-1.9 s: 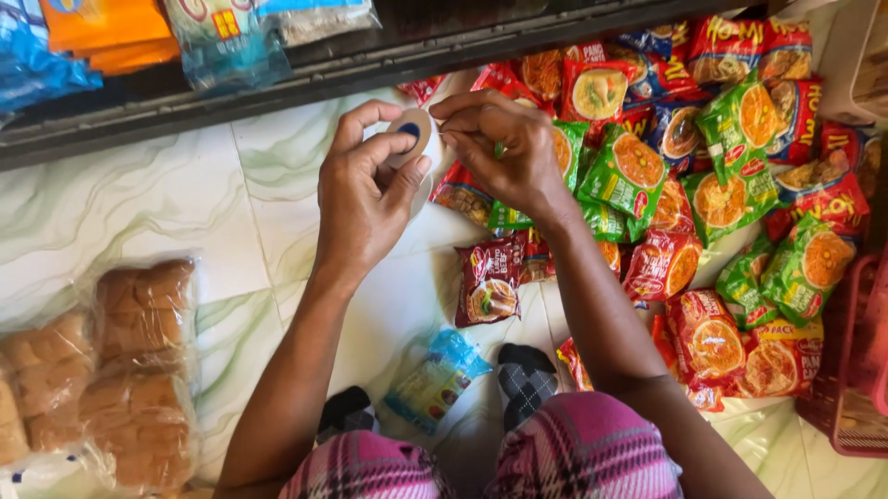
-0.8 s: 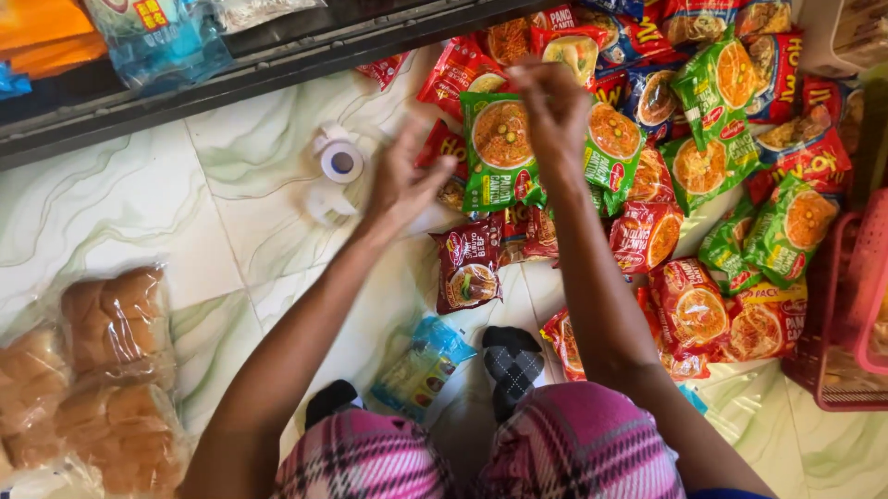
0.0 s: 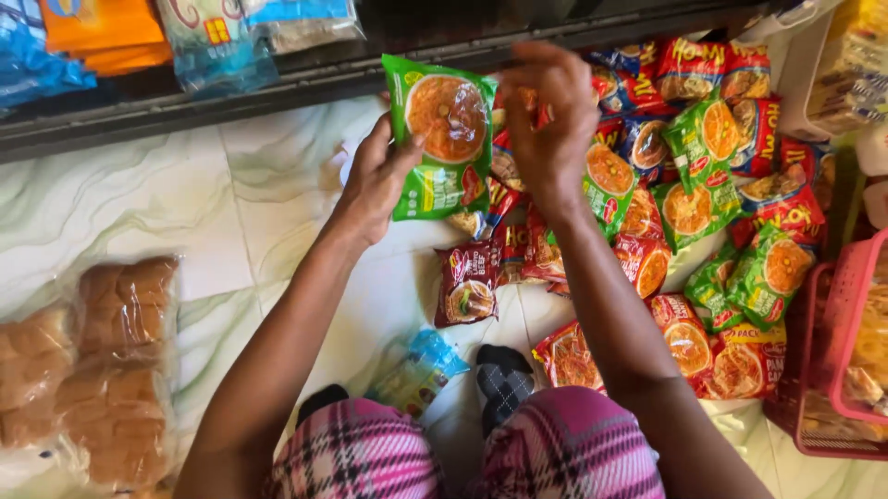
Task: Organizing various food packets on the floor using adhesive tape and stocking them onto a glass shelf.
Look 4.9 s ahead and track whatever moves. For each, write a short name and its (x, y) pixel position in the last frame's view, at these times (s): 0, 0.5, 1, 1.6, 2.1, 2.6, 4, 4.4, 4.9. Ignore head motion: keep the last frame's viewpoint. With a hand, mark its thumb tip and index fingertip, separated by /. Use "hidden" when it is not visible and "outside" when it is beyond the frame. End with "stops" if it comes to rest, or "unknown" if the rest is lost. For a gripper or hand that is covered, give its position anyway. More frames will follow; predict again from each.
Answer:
green pancit canton noodle packet: (441, 139) (394, 128) (393, 92) (558, 50) outside outside outside outside outside
small white sticker label: hidden hidden hidden (504, 1) outside outside outside outside outside
left hand: (422, 134)/(426, 114) (406, 118)/(411, 86) (391, 86)/(399, 62) (461, 26)/(485, 3) outside outside outside (439, 11)/outside outside
right hand: (512, 81)/(512, 78) (425, 105)/(419, 85) (434, 114)/(396, 60) (579, 53)/outside outside outside outside outside outside

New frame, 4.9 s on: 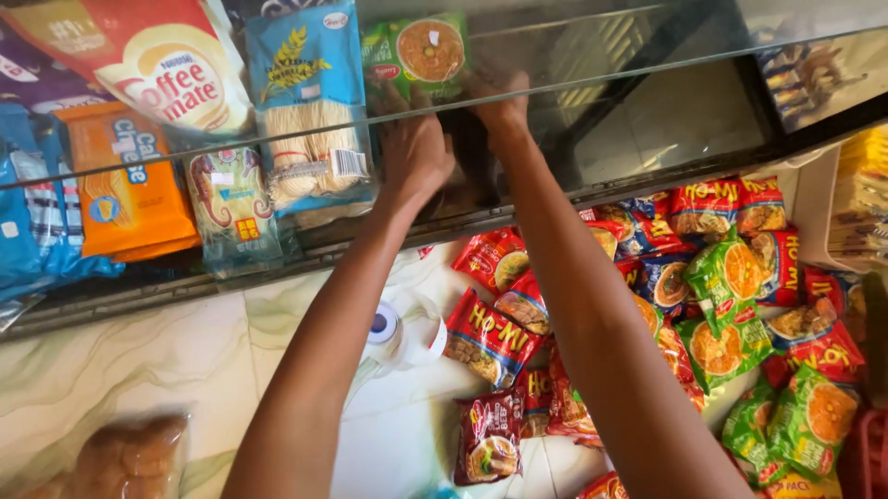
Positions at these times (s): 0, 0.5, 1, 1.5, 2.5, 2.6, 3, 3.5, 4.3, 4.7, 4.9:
white label tape roll with blue core: (380, 324) (376, 322) (373, 320) (381, 311) (355, 325) (358, 335) (361, 323) (365, 348) (407, 344) (405, 314) (401, 294)
left hand: (440, 137)/(405, 84) (426, 300)/(425, 246) (393, 336)/(370, 321) (407, 326)/(393, 311) (349, 319)/(362, 296) (348, 326)/(361, 296) (333, 324)/(353, 311) (340, 334)/(363, 326) (420, 373)/(410, 324) (404, 303)/(408, 298) (412, 291)/(416, 294)
right hand: (463, 74)/(467, 65) (502, 203)/(501, 215) (422, 300)/(418, 290) (408, 313)/(403, 297) (472, 313)/(470, 276) (449, 328)/(460, 280) (440, 350)/(430, 329) (415, 384)/(424, 332) (436, 337)/(438, 315) (418, 315)/(420, 303) (415, 302)/(415, 291)

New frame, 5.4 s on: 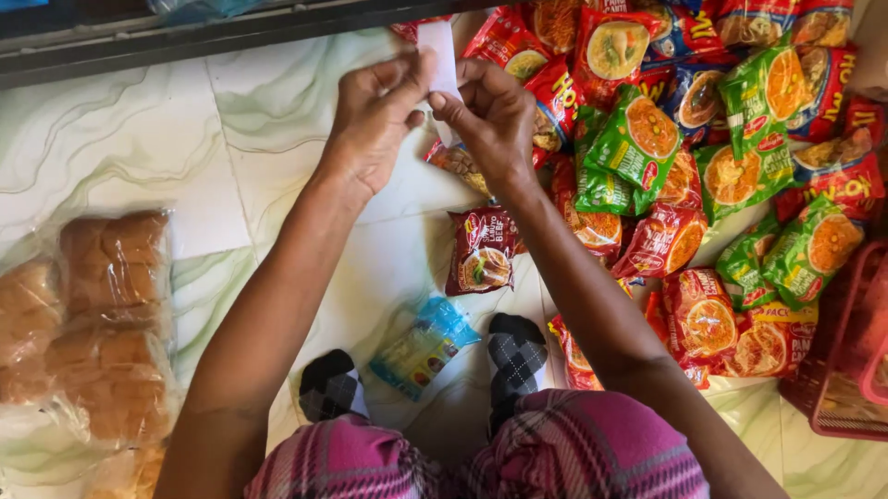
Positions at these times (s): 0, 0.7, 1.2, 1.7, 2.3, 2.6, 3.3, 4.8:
white label tape roll with blue core: (437, 58) (428, 57) (425, 58) (433, 67) (407, 61) (408, 65) (406, 70) (404, 60)
left hand: (417, 54)/(431, 73) (418, 51)/(423, 66) (406, 37)/(414, 66) (442, 101)/(433, 77) (428, 99)/(422, 67) (429, 98)/(414, 69) (423, 102)/(412, 78) (417, 91)/(409, 64)
right hand: (434, 98)/(444, 74) (429, 99)/(439, 59) (436, 110)/(459, 63) (442, 95)/(443, 74) (454, 70)/(459, 40) (443, 80)/(440, 59) (434, 88)/(438, 62) (447, 71)/(441, 48)

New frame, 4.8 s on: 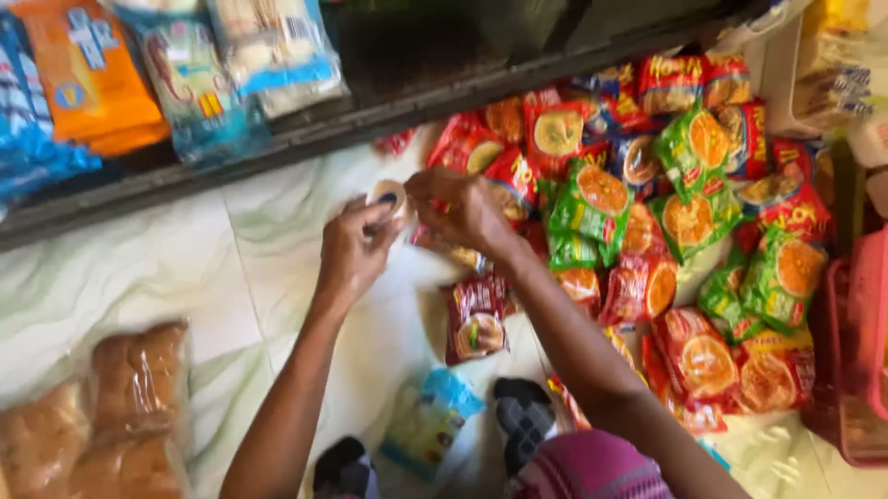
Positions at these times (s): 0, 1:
white label tape roll with blue core: (388, 202) (372, 226)
left hand: (401, 221)/(394, 203) (374, 251)/(372, 229)
right hand: (420, 205)/(413, 191) (477, 188)/(469, 188)

